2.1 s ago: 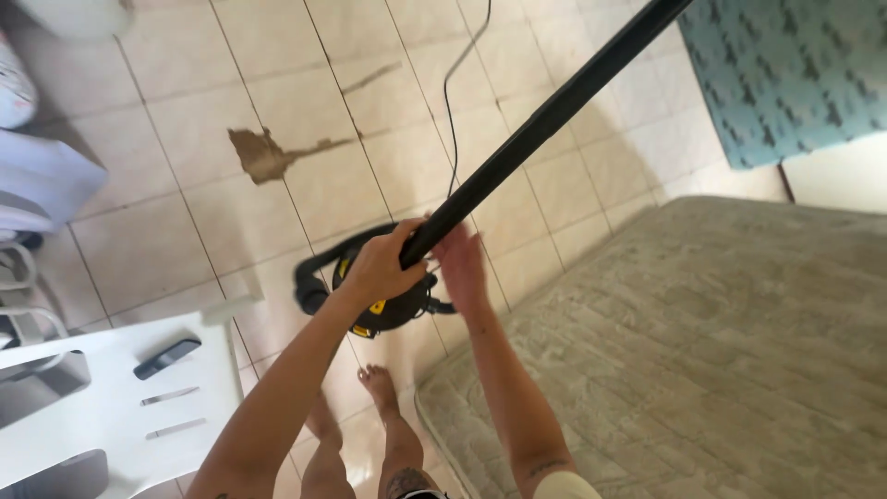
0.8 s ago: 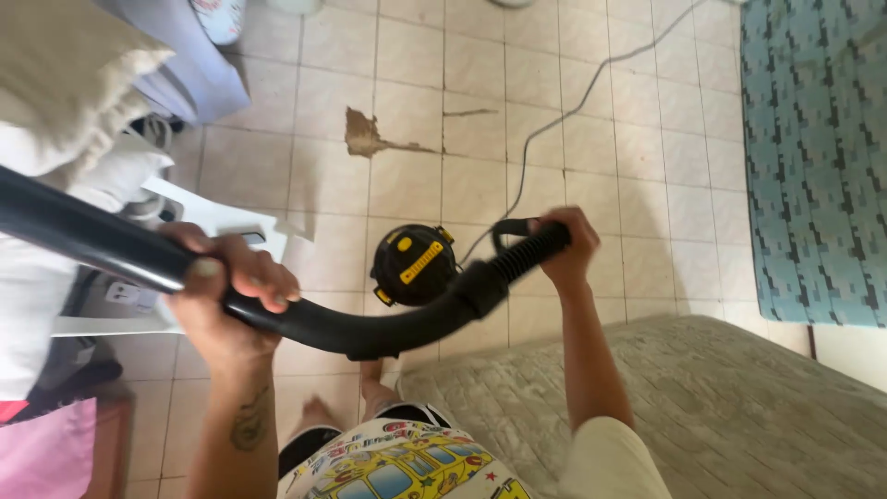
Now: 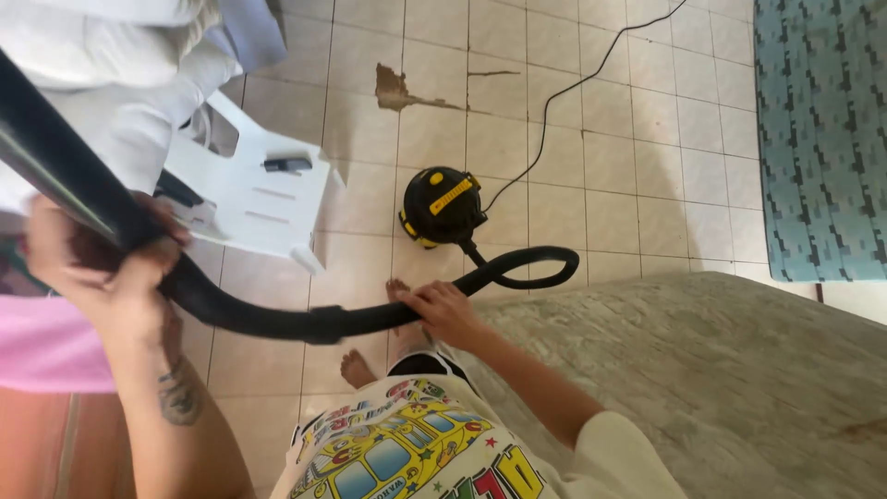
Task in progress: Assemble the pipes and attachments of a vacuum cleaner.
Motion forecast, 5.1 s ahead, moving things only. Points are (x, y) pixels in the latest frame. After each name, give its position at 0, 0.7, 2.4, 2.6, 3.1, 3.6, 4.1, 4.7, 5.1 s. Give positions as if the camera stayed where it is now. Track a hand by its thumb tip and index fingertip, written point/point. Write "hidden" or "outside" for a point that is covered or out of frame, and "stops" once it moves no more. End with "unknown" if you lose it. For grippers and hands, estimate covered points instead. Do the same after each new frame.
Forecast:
black vacuum wand with hose: (139, 238) (146, 225) hidden (402, 300) (358, 239) (279, 312) (178, 410) (124, 412) (121, 463)
black and yellow vacuum canister: (441, 207) (441, 207) (441, 207) (460, 196) (462, 205) (393, 168) (246, 184) (213, 162) (188, 175)
left hand: (167, 243)/(132, 179) (103, 252)/(115, 175) unknown
right hand: (415, 322)/(400, 295) (423, 240)/(435, 226) (488, 230)/(493, 228) (473, 215)/(482, 215) (475, 207)/(474, 214) (425, 172)/(425, 179) (248, 172)/(258, 180) (209, 155)/(214, 125) (254, 220)/(249, 188)

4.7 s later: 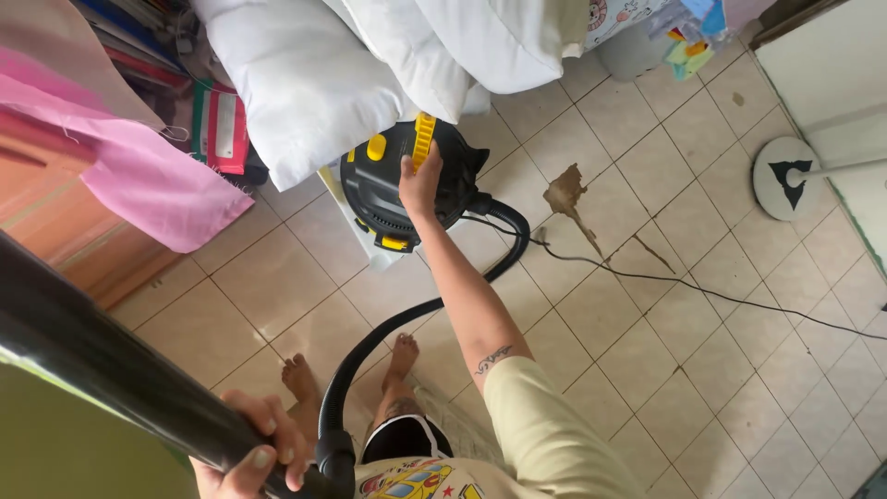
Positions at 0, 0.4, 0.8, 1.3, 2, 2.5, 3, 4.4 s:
black vacuum wand with hose: (146, 388) (95, 470) outside hidden hidden hidden hidden hidden
black and yellow vacuum canister: (406, 180) (384, 200) (384, 200) (384, 200) hidden hidden hidden hidden
left hand: (270, 453)/(266, 427) outside/(198, 467) outside/(68, 407) unknown
right hand: (404, 150)/(431, 133) (385, 236)/(406, 208) outside/(204, 442) unknown

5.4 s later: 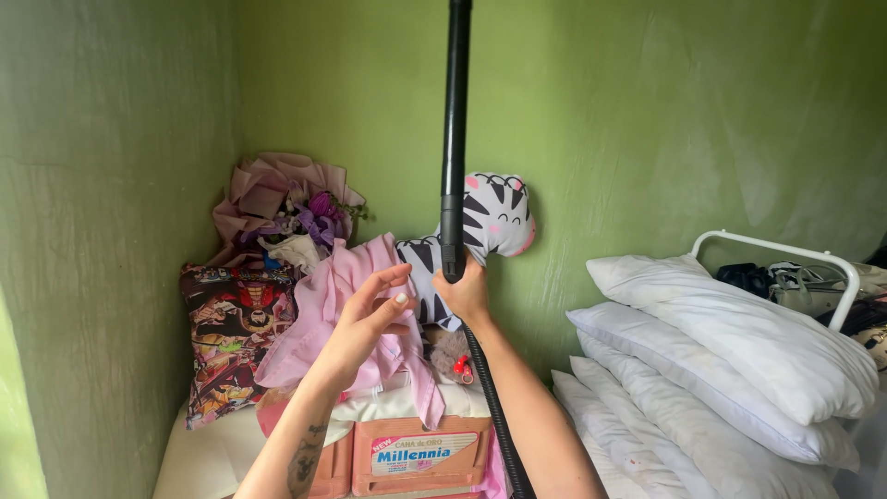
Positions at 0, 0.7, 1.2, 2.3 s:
black vacuum wand with hose: (453, 159) (408, 151) (403, 158) (448, 172)
left hand: (402, 297)/(410, 270) (350, 303)/(357, 274) (371, 318)/(375, 291) (359, 345)/(365, 319)
right hand: (440, 270)/(447, 258) (410, 262)/(415, 248) (405, 265)/(410, 250) (434, 267)/(440, 267)

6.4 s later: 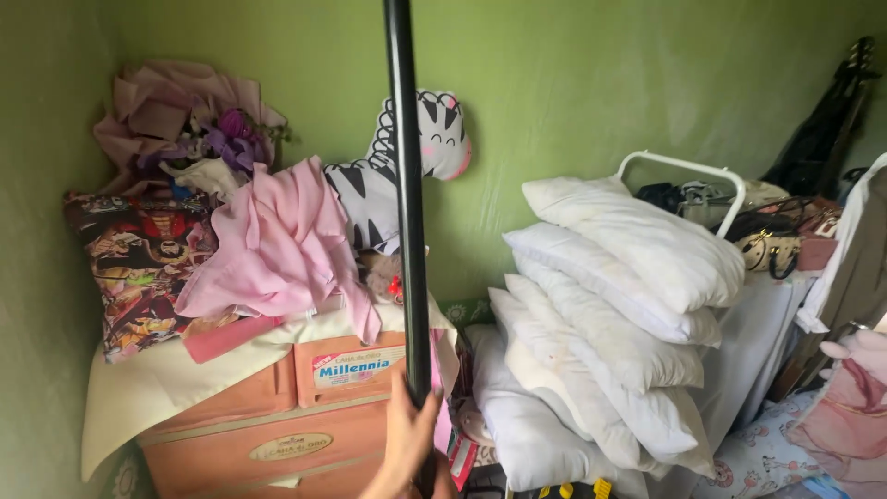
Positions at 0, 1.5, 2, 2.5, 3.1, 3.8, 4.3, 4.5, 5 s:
black vacuum wand with hose: (412, 229) (508, 89) (485, 94) (490, 109) (497, 93) (508, 104) (495, 107) (493, 112) (515, 90)
left hand: (437, 393)/(421, 377) (387, 337)/(359, 300) (368, 340)/(343, 305) (366, 344)/(345, 306) (366, 345)/(340, 311) (362, 359)/(333, 320) (377, 362)/(353, 323) (410, 321)/(396, 284) (532, 108)/(513, 109)
right hand: outside/(423, 484) (478, 177)/(483, 182) (456, 194)/(460, 191) (464, 197)/(468, 202) (474, 183)/(476, 186) (481, 191)/(482, 196) (469, 182)/(471, 186) (468, 192)/(470, 192) (476, 222)/(485, 214)

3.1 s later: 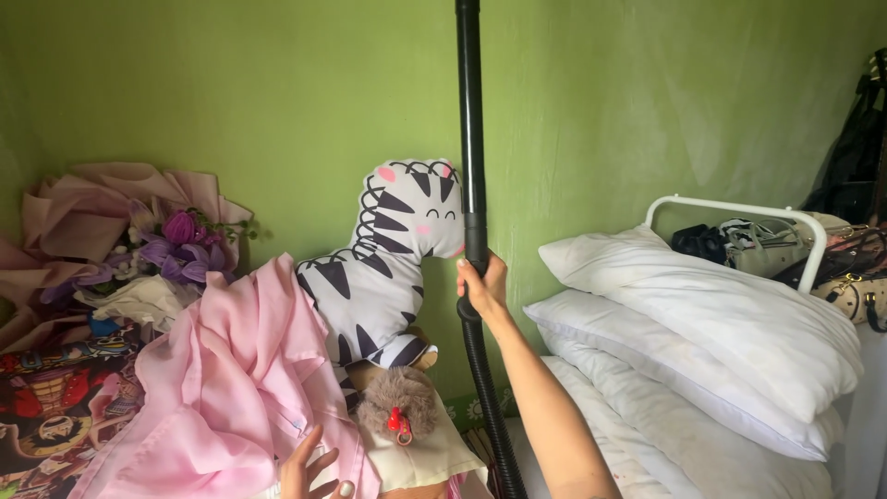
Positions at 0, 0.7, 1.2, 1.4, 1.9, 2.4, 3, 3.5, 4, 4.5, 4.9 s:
black vacuum wand with hose: (473, 159) (487, 170) (473, 174) (470, 180) (491, 156) (485, 168) (491, 157) (482, 155) (470, 145) (465, 155) (458, 151)
left hand: (347, 475)/(315, 429) (345, 491)/(310, 439) (364, 494)/(332, 443) (396, 446)/(375, 396) (513, 173)/(492, 175) (516, 184)/(503, 180) (512, 143)/(502, 139) (501, 142)/(491, 140) (488, 131)/(475, 128) (488, 158)/(476, 160) (480, 164)/(468, 162)
right hand: (459, 260)/(462, 263) (468, 268)/(471, 273) (453, 259)/(457, 263) (453, 271)/(456, 270) (464, 309)/(474, 298) (469, 338)/(473, 337) (460, 302)/(463, 302) (458, 297)/(462, 297) (439, 284)/(446, 286) (448, 304)/(454, 305) (440, 302)/(446, 303)

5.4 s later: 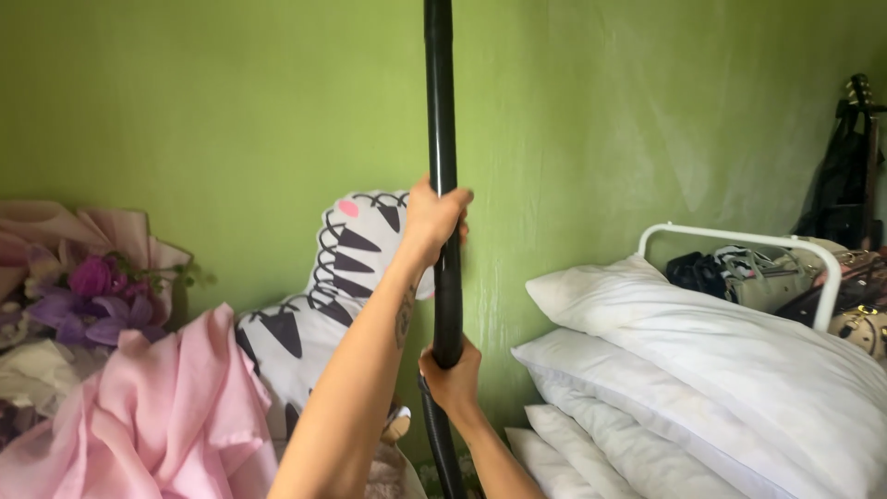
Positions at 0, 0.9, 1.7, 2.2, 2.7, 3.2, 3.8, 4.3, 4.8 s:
black vacuum wand with hose: (443, 187) (480, 178) (477, 184) (489, 179) (513, 175) (498, 168) (440, 160) (433, 169) (428, 176)
left hand: (468, 194)/(457, 190) (504, 197)/(492, 189) (503, 198)/(493, 194) (509, 197)/(501, 191) (528, 194)/(518, 184) (520, 188)/(506, 181) (467, 162)/(447, 164) (462, 180)/(434, 181) (456, 163)/(422, 166)
right hand: (423, 355)/(430, 356) (458, 352)/(463, 351) (458, 346)/(463, 347) (463, 342)/(467, 342) (470, 339)/(471, 344) (469, 340)/(472, 339) (430, 344)/(434, 338) (415, 363)/(424, 352) (405, 357)/(412, 352)

